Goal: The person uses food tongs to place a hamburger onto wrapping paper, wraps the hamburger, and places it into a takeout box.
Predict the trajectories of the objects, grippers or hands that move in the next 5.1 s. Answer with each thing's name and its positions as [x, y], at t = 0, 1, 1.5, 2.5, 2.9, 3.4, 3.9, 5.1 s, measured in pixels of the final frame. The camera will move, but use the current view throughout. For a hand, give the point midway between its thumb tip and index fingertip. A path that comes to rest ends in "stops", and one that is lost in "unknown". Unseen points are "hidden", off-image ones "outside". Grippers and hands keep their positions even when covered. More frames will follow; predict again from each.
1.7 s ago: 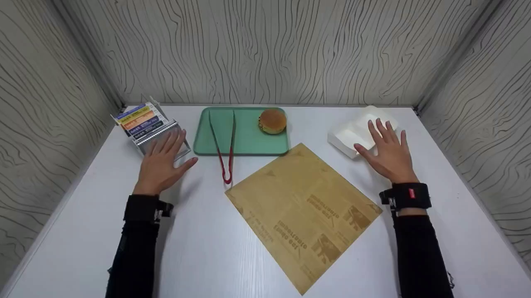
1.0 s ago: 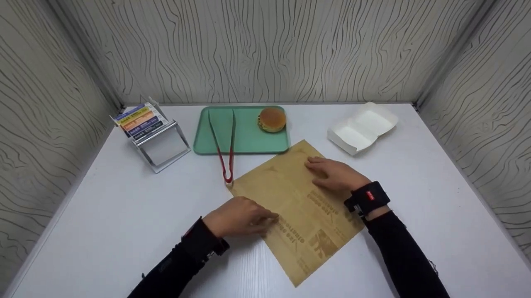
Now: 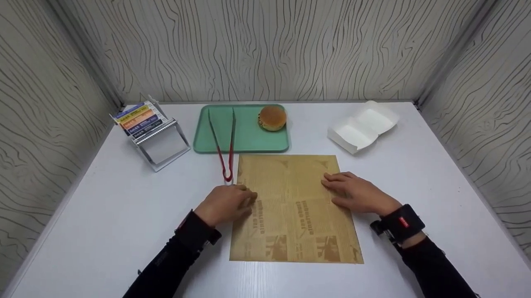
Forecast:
metal tongs with red handle: [225, 147] [225, 145] [223, 144] [231, 144] [259, 146] [292, 156] [295, 151] [346, 142]
left hand: [260, 209] [230, 155] [229, 158] [240, 161] [265, 166] [296, 178] [295, 177] unknown
right hand: [334, 197] [333, 197] [334, 197] [334, 188] [333, 139] [296, 148] [304, 142] [349, 140]

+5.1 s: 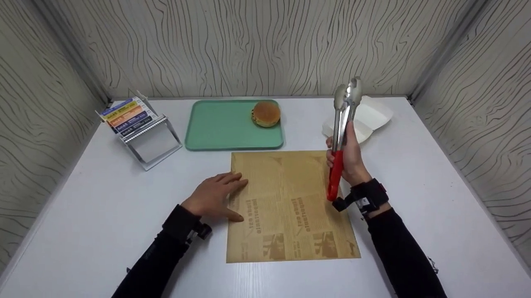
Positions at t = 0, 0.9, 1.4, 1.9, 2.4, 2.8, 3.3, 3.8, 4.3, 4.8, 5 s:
metal tongs with red handle: [341, 139] [297, 126] [294, 126] [292, 128] [295, 127] [294, 128] [298, 129] [317, 141] [334, 193] [332, 199] [332, 199]
hamburger: [265, 113] [265, 113] [265, 113] [265, 113] [263, 113] [264, 114] [265, 112] [279, 121] [287, 178] [284, 190] [285, 189]
right hand: [344, 137] [296, 125] [292, 126] [290, 129] [289, 130] [289, 131] [291, 130] [313, 145] [330, 197] [328, 208] [329, 206]

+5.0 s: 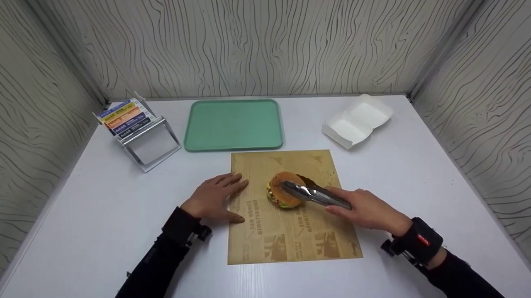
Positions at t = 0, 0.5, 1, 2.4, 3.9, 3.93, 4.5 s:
metal tongs with red handle: [334, 199] [333, 199] [335, 197] [316, 126] [294, 123] [290, 125] [279, 132]
right hand: [331, 206] [331, 208] [333, 205] [313, 128] [304, 114] [302, 116] [284, 128]

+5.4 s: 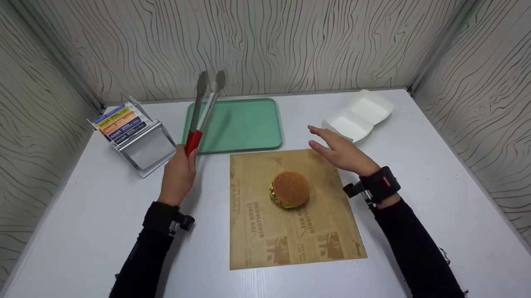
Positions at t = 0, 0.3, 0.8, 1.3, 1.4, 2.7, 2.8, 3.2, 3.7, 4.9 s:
metal tongs with red handle: [197, 127] [192, 135] [194, 141] stops
left hand: [201, 159] [195, 160] [197, 164] [197, 162] [195, 161] [251, 183] [253, 179] [244, 167] [250, 178] [293, 214]
right hand: [314, 144] [319, 167] [324, 176] [322, 177] stops

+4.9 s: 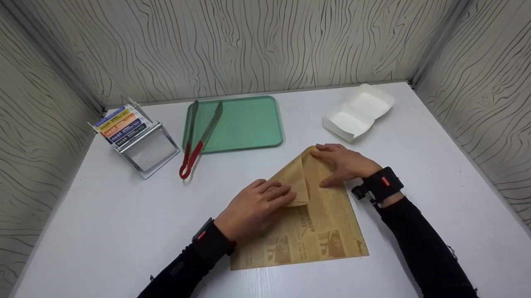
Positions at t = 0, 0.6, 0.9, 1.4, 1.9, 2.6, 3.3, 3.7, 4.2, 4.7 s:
brown printed wrapping paper: [297, 209] [297, 209] [297, 210] [297, 209] [297, 209] [293, 206] [290, 206] [292, 207] [286, 203] [285, 204]
left hand: [295, 211] [297, 222] unknown
right hand: [322, 175] [321, 174] [312, 169] [294, 183] [299, 178] [341, 233] [334, 210] [333, 211] [290, 180] [277, 176]

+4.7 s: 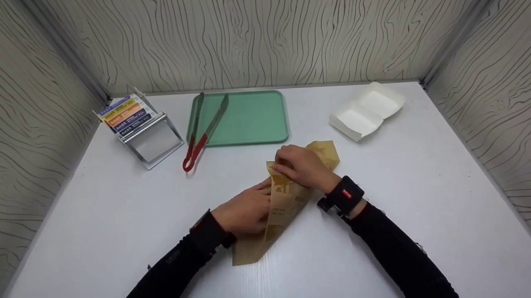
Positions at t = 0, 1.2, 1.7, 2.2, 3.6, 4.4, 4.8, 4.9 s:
left hand: [291, 219] [298, 201] [301, 201] [301, 201] [308, 201] stops
right hand: [281, 173] [280, 170] [288, 164] [328, 161] [335, 164] stops

